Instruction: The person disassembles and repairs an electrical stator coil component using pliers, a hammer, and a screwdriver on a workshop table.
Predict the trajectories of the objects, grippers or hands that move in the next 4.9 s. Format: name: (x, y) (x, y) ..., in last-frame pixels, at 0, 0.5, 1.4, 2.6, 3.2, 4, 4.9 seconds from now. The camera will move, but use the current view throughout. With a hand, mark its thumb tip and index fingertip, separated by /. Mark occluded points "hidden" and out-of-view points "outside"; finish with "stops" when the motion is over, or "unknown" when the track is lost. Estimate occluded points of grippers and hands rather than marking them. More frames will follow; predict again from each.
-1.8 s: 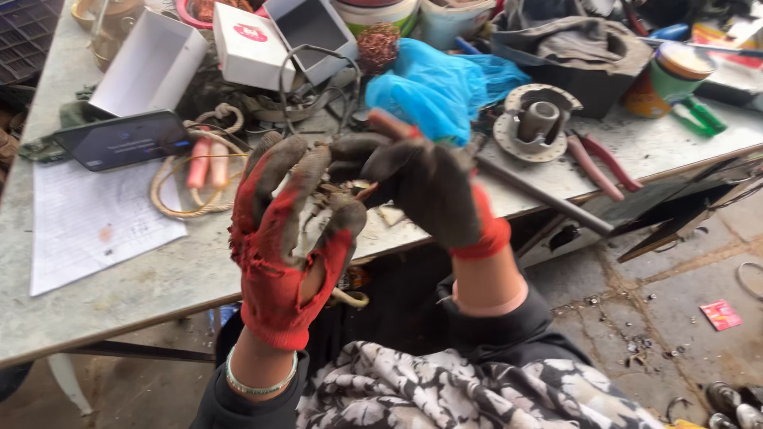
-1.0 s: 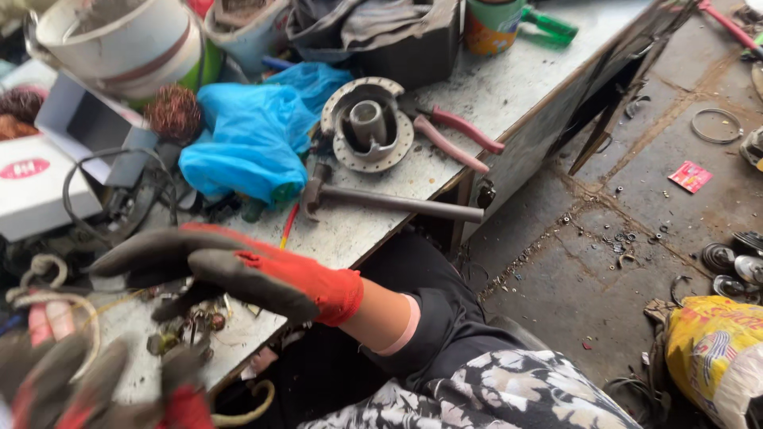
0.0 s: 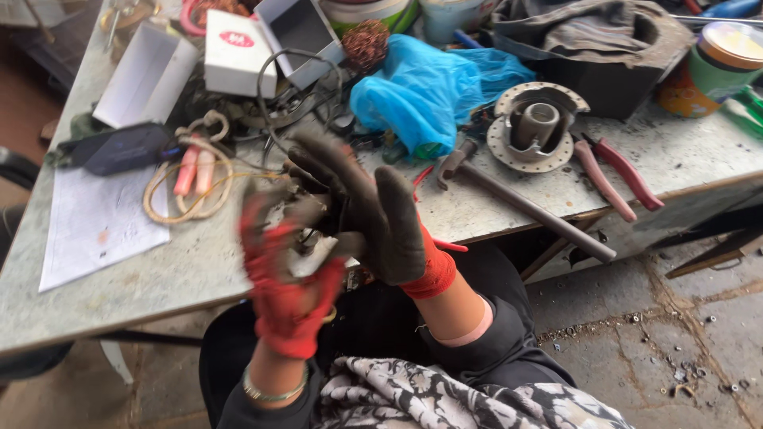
small metal stator coil with beige cable: (312, 232) (312, 232) (258, 213) (316, 207) (285, 217) (314, 206) (328, 196)
left hand: (354, 242)/(316, 208) (378, 247)/(365, 233) (265, 231)/(242, 208) (291, 244)/(290, 207) (234, 228)/(270, 205) (256, 230)/(264, 196) (263, 216)/(241, 206)
right hand: (394, 169)/(303, 138) (400, 175)/(370, 110) (324, 236)/(318, 186) (341, 197)/(334, 174) (316, 246)/(303, 191) (357, 196)/(340, 179) (364, 184)/(332, 170)

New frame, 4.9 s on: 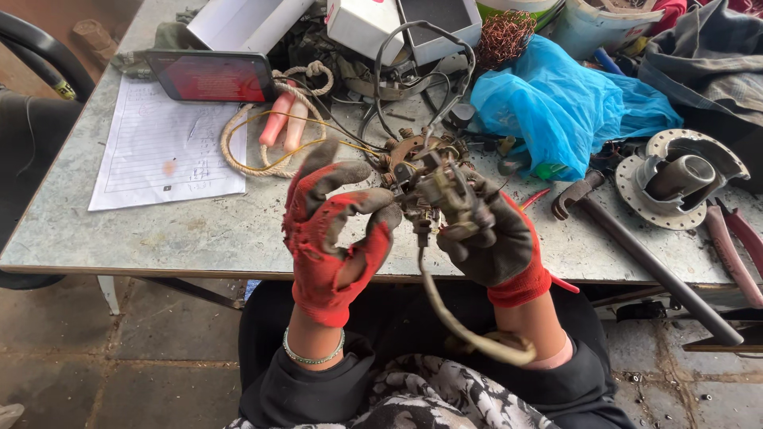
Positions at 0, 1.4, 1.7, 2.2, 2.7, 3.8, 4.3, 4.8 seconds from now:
small metal stator coil with beige cable: (441, 197) (534, 191) (611, 196) (596, 193) (561, 196) (459, 229) (444, 204) (432, 201)
left hand: (399, 210)/(387, 193) (489, 301)/(484, 272) (413, 245)/(407, 225) (397, 215)/(376, 178) (383, 211)/(353, 160) (429, 234)/(414, 196) (429, 248)/(427, 202) (411, 246)/(390, 202)
right hand: (498, 197)/(463, 172) (502, 209)/(488, 187) (538, 204)/(529, 181) (566, 194)/(574, 167) (569, 190)/(546, 175) (506, 200)/(475, 206) (493, 198)/(469, 197) (528, 233)/(505, 190)

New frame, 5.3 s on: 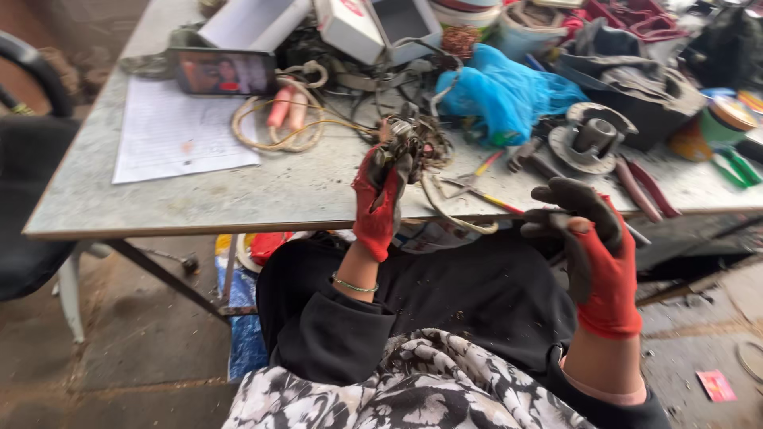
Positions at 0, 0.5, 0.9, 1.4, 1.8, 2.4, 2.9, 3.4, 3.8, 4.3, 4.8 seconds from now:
small metal stator coil with beige cable: (403, 145) (412, 158) (410, 170) (394, 155) (396, 155) (396, 161) (402, 166) (421, 168) (428, 170) (431, 172) (435, 180)
large pink-handled pliers: (638, 181) (638, 181) (638, 181) (636, 180) (665, 187) (678, 239) (471, 258) (459, 241) (465, 234) (469, 231) (462, 242)
left hand: (400, 167)/(397, 146) (402, 179)/(399, 159) (411, 181)/(409, 177) (389, 175)/(391, 159) (383, 173)/(385, 147) (385, 171)/(384, 148) (400, 185)/(396, 164) (417, 194)/(417, 174) (421, 205)/(418, 166) (417, 201)/(423, 174) (422, 203)/(430, 179)
right hand: (577, 215)/(561, 185) (520, 241)/(530, 207) (594, 210)/(613, 185) (646, 182)/(655, 172) (656, 188)/(664, 180) (659, 217)/(670, 201) (469, 284)/(439, 269) (496, 254)/(452, 255) (515, 239)/(442, 255) (543, 240)/(441, 252) (528, 256)/(423, 261)

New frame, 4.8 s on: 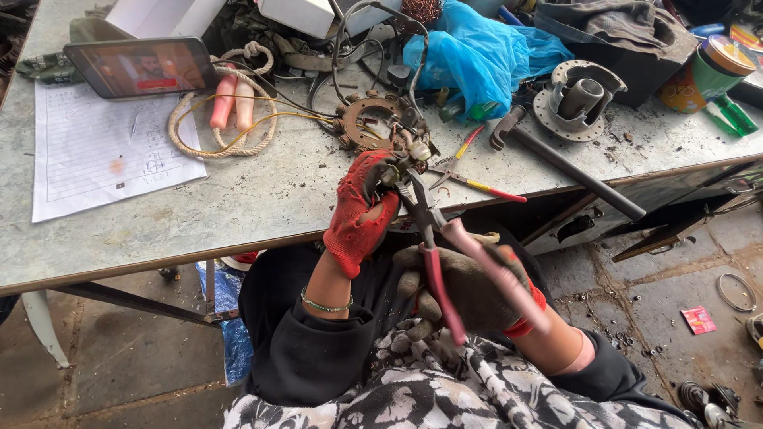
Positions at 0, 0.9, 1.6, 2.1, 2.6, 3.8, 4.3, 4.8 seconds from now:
small metal stator coil with beige cable: (403, 163) (414, 170) (416, 177) (406, 177) (399, 186) (350, 159) (334, 154) (334, 154)
large pink-handled pliers: (438, 232) (443, 244) (448, 251) (459, 253) (443, 256) (645, 144) (631, 161) (614, 148)
left hand: (391, 189)/(396, 163) (397, 188)/(403, 161) (401, 196)/(410, 174) (407, 199)/(408, 162) (392, 193)/(387, 183) (333, 156)/(278, 137) (300, 147)/(263, 118) (215, 89)/(166, 62)
right hand: (510, 244)/(398, 256) (495, 257)/(411, 256) (450, 287)/(425, 286) (483, 287)/(449, 297) (446, 297)/(420, 282) (617, 176)/(654, 148) (618, 169)/(631, 159) (651, 166)/(665, 154)

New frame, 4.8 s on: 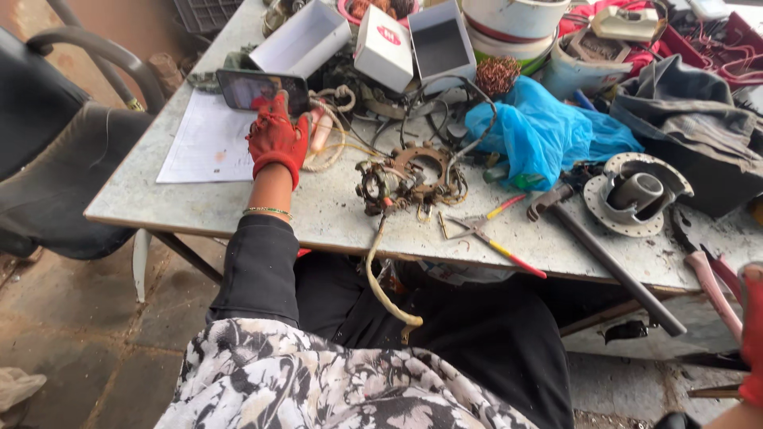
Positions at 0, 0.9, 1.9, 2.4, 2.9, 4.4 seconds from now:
left hand: (308, 118)/(281, 93) (275, 95)/(258, 101) (290, 120)/(285, 104) (289, 119)/(277, 94) (274, 86)/(268, 73) (221, 113)/(215, 113)
right hand: (717, 285)/(739, 277) (536, 243)/(550, 220) (533, 238)/(544, 216) (534, 237)/(545, 212) (526, 237)/(532, 228) (329, 101)/(305, 87)

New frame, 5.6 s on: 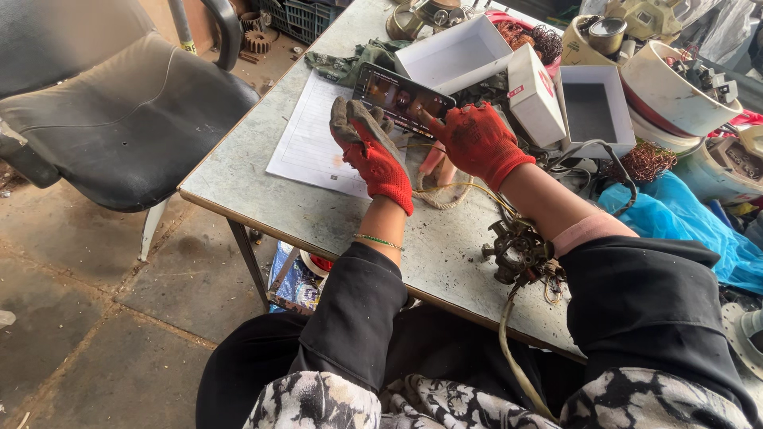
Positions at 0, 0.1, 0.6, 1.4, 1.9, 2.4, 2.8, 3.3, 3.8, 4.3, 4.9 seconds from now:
left hand: (358, 134)/(347, 124) (358, 134)/(348, 123) (361, 131)/(349, 124) (355, 133)/(346, 122) (354, 125)/(344, 114) (356, 111)/(343, 101) (352, 105)/(336, 92) (457, 165)/(461, 131) (578, 395)/(592, 383) outside outside
right hand: (449, 135)/(423, 111) (447, 134)/(423, 113) (441, 141)/(425, 115) (448, 145)/(439, 136) (452, 148)/(437, 136) (457, 147)/(433, 129) (496, 135)/(498, 76) (657, 241)/(684, 110) outside/(643, 407) outside outside

